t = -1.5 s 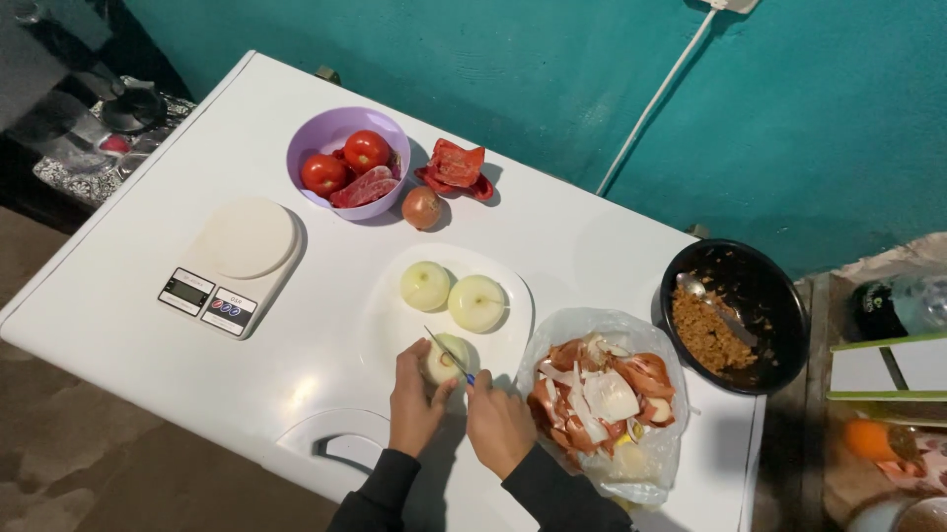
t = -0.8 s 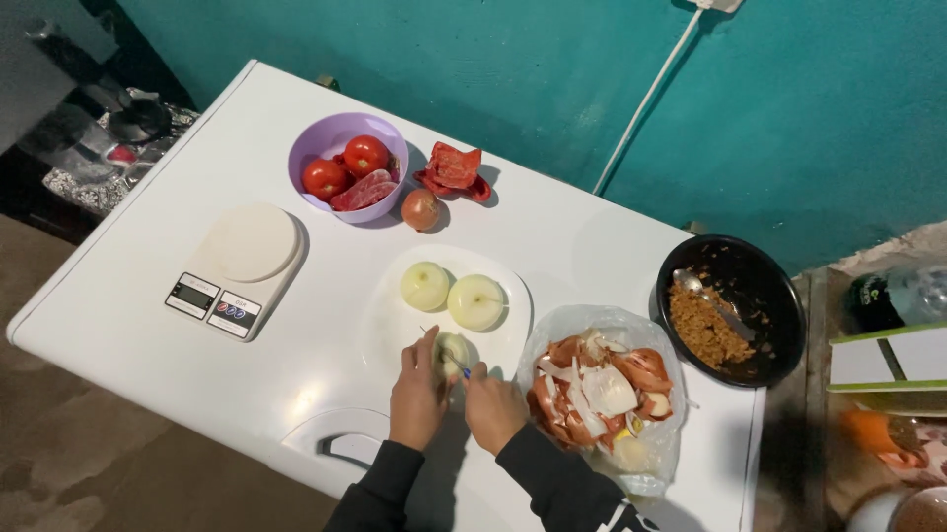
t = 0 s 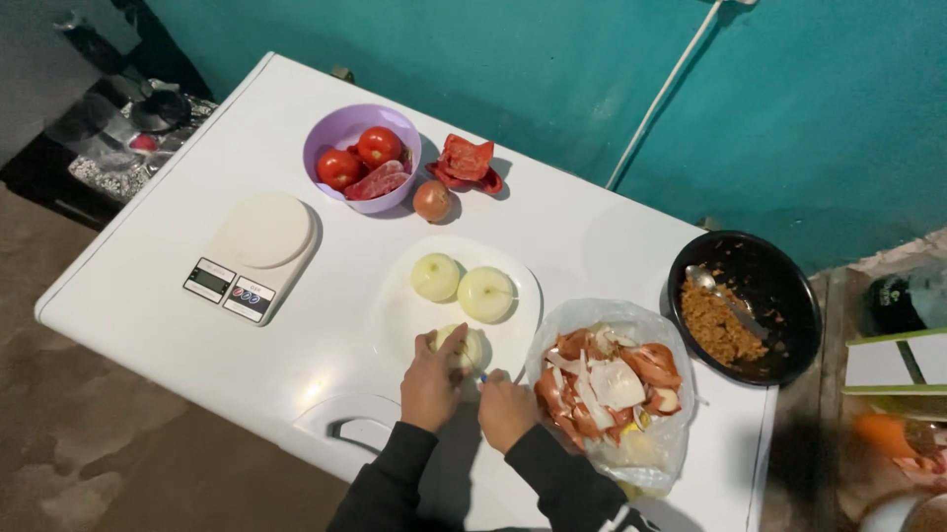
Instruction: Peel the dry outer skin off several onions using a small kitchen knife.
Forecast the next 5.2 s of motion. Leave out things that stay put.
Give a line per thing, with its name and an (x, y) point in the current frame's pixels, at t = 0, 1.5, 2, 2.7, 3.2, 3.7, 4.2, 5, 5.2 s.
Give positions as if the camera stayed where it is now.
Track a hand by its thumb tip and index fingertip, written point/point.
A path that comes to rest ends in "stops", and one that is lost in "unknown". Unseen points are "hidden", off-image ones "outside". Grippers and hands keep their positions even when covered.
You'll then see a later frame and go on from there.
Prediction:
small kitchen knife with blue handle: (478, 375) (504, 366) (524, 365) (576, 420) (581, 448) (582, 445) (579, 447) (569, 453) (567, 455)
peeled onion, larger cut piece: (462, 349) (467, 374) (497, 398) (533, 409) (523, 409) (522, 417) stops
left hand: (461, 376)/(461, 327) (492, 396)/(446, 345) (517, 444)/(501, 361) (547, 459)/(543, 371) (540, 465)/(533, 367) (532, 467)/(534, 376) (528, 464)/(536, 381) (534, 465)/(529, 383) (537, 470)/(534, 390)
right hand: (483, 391)/(497, 394) (498, 384)/(500, 371) (529, 385)/(518, 371) (584, 428)/(589, 422) (596, 444)/(632, 491) (604, 441)/(622, 462) (595, 442)/(615, 472) (586, 448)/(604, 479) (583, 457)/(605, 490)

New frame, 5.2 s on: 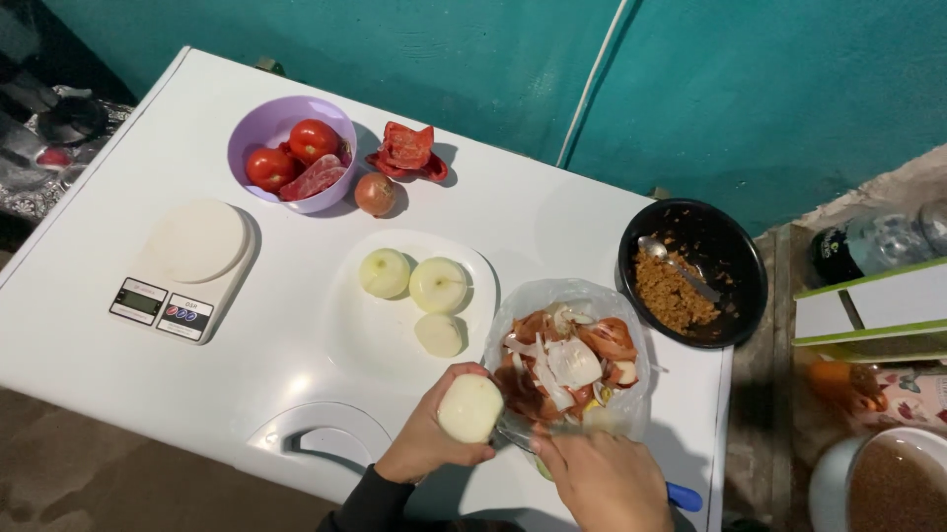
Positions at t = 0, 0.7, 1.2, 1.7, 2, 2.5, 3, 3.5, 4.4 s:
small kitchen knife with blue handle: (524, 440) (528, 434) (527, 445) (519, 445) (519, 440) (522, 439) (528, 436) (515, 428) (500, 452)
peeled onion, larger cut piece: (471, 408) (472, 401) (478, 420) (470, 402) (473, 405) (472, 411) (482, 410) (477, 386) (467, 400)
left hand: (494, 460)/(489, 379) (488, 443)/(487, 365) (495, 471)/(500, 390) (489, 453)/(489, 369) (488, 454)/(492, 368) (498, 464)/(483, 375) (492, 462)/(489, 365) (451, 377)/(464, 332) (457, 399)/(485, 357)
right hand: (538, 441)/(563, 471) (545, 429)/(568, 466) (540, 445)/(574, 472) (531, 435)/(566, 472) (535, 437)/(570, 477) (537, 439)/(578, 485) (547, 434)/(583, 477) (531, 435)/(548, 477) (512, 446)/(541, 491)

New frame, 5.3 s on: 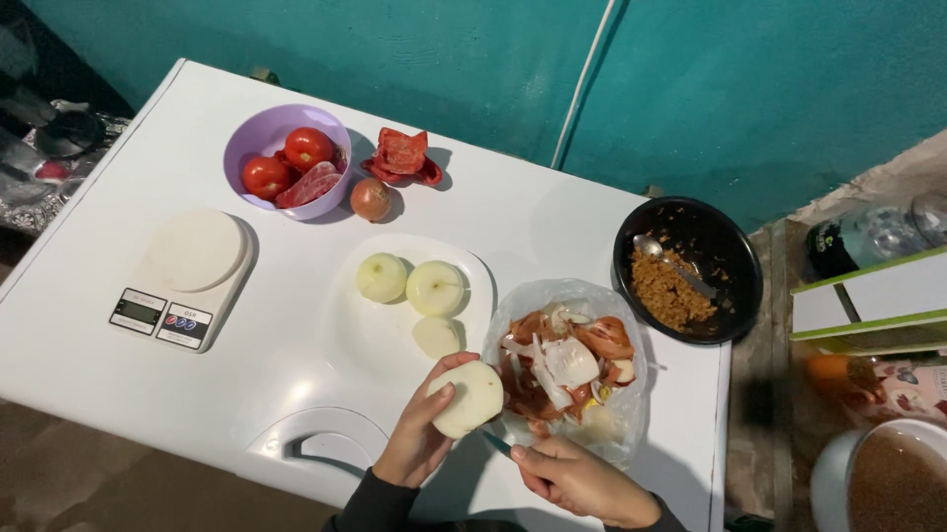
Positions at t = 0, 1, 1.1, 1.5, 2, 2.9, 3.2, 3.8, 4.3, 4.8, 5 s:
small kitchen knife with blue handle: (503, 448) (508, 445) (506, 445) (496, 441) (521, 393) (494, 371) (492, 373) (493, 381) (494, 390) (512, 390) (517, 387)
peeled onion, larger cut piece: (468, 399) (480, 409) (482, 412) (462, 398) (460, 391) (469, 406) (466, 408) (471, 418) stops
left hand: (453, 384)/(474, 358) (496, 424)/(498, 381) (498, 425)/(500, 383) (473, 402)/(463, 360) (439, 373)/(473, 370) (474, 413)/(474, 377) (468, 412)/(469, 377) (479, 435)/(473, 389) (481, 460)/(480, 405) (481, 457)/(472, 399) (482, 451)/(480, 405)
right hand: (517, 449)/(547, 489) (512, 450)/(534, 493) (510, 450)/(529, 492) (506, 447)/(522, 490) (496, 422)/(505, 398) (479, 426)/(491, 404) (475, 424)/(486, 404) (482, 432)/(489, 414) (481, 448)/(491, 421) (483, 454)/(482, 387) (485, 439)/(480, 390)

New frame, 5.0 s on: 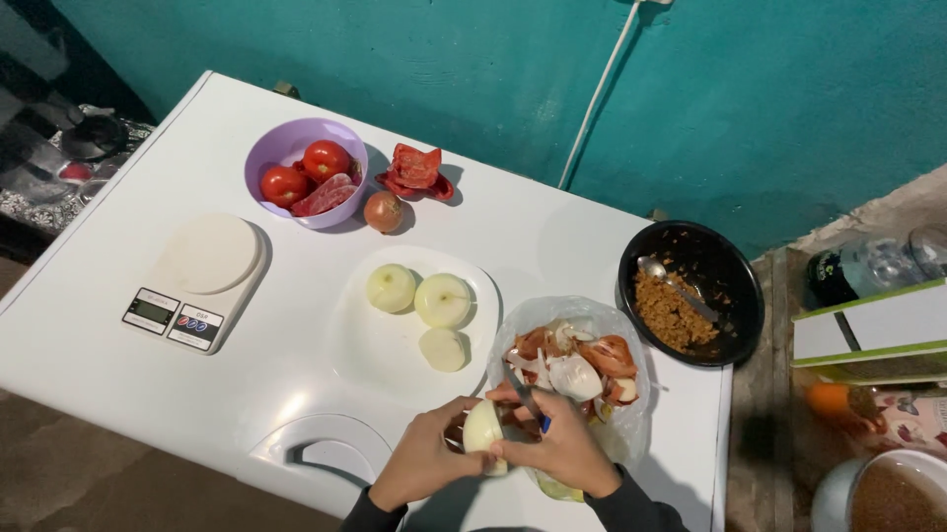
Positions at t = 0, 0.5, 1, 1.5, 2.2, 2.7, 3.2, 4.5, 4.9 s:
small kitchen knife with blue handle: (527, 398) (532, 377) (533, 386) (529, 402) (558, 385) (515, 409) (515, 410) (524, 412) (523, 414)
peeled onion, larger cut piece: (484, 432) (484, 420) (482, 413) (490, 404) (503, 428) (496, 433) (499, 437) (505, 437) (510, 435)
left hand: (491, 459)/(489, 414) (482, 416)/(497, 407) (464, 394)/(503, 400) (475, 405)/(490, 375) (491, 400)/(518, 391) (481, 405)/(512, 402) (487, 405)/(515, 399) (489, 402)/(514, 394) (488, 399)/(508, 387)
right hand: (495, 448)/(490, 399) (517, 389)/(506, 374) (543, 405)/(534, 410) (529, 417)/(533, 407) (547, 404)/(541, 396) (484, 490)/(536, 403) (484, 487)/(541, 422) (484, 493)/(522, 418) (491, 485)/(524, 448)

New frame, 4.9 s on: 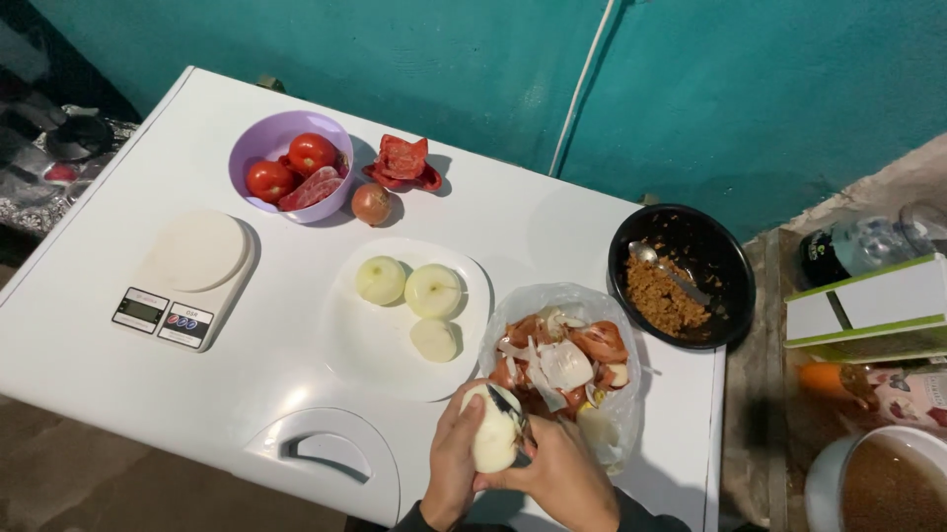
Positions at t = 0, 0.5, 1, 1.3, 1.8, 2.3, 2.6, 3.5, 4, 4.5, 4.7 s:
small kitchen knife with blue handle: (507, 408) (517, 397) (527, 395) (529, 396) (529, 395) (526, 393) (526, 393) (542, 406) (550, 385) (580, 370) (567, 390)
peeled onion, larger cut piece: (496, 430) (505, 418) (519, 409) (521, 409) (524, 406) (524, 403) (526, 400) (522, 385) (519, 386) (506, 384) (505, 389)
left hand: (472, 395)/(494, 381) (489, 383)/(511, 372) (503, 377)/(523, 368) (505, 377)/(525, 373) (506, 377)/(524, 372) (503, 377)/(521, 368) (503, 377)/(524, 375) (513, 357)/(519, 355) (502, 356)/(512, 352) (485, 354)/(509, 349) (476, 356)/(501, 347)
right hand: (475, 481)/(509, 442) (486, 465)/(513, 425) (512, 454)/(541, 442) (511, 439)/(520, 438) (516, 435)/(528, 425) (514, 432)/(524, 435) (520, 423)/(511, 415) (530, 404)/(554, 445) (549, 397)/(548, 415) (574, 395)/(591, 382) (551, 407)/(565, 381)

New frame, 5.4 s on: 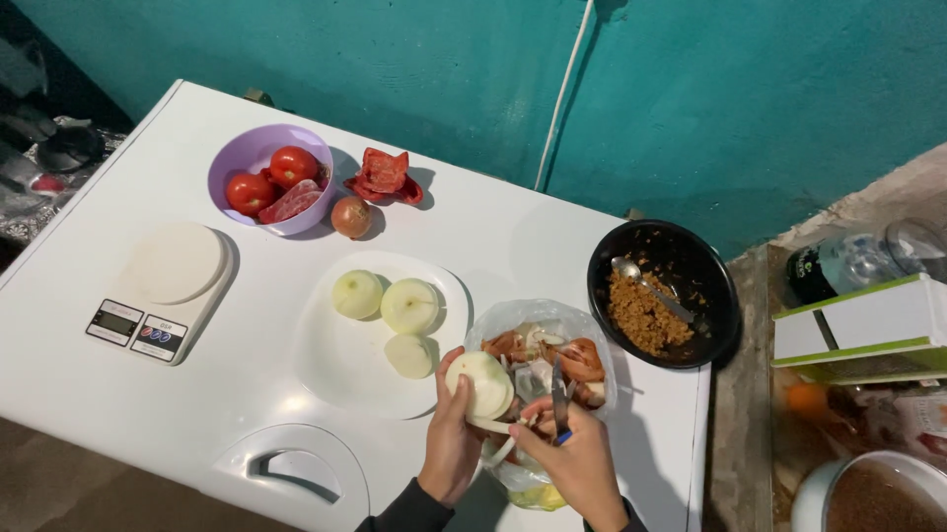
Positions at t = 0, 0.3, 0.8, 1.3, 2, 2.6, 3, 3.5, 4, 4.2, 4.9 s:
small kitchen knife with blue handle: (559, 402) (565, 401) (603, 404) (601, 407) (577, 399) (561, 397) (549, 403) (565, 399) (552, 406) (531, 403) (523, 401)
peeled onion, larger cut piece: (481, 386) (471, 380) (471, 387) (375, 365) (351, 359) stops
thin white onion strips: (496, 432) (501, 430) (532, 420) (535, 426) (517, 404) (506, 403) (504, 407) (498, 403) (506, 402) (512, 414) (494, 410)
left hand: (461, 375)/(465, 348) (455, 373)/(456, 345) (445, 373)/(483, 356) (381, 353)/(367, 340) (477, 416)/(458, 367) (498, 407)/(508, 384) (495, 406)/(508, 390) (492, 397)/(500, 385) (493, 393)/(497, 384) (507, 406)/(512, 395) (508, 411)/(514, 402)
right hand: (515, 429)/(524, 420) (525, 425)/(533, 415) (558, 417)/(564, 409) (557, 420)/(565, 413) (538, 408)/(542, 402) (521, 421)/(530, 411) (513, 431)/(517, 414) (529, 407)/(532, 392) (508, 440)/(544, 418) (500, 430)/(518, 408) (518, 413)/(509, 428)

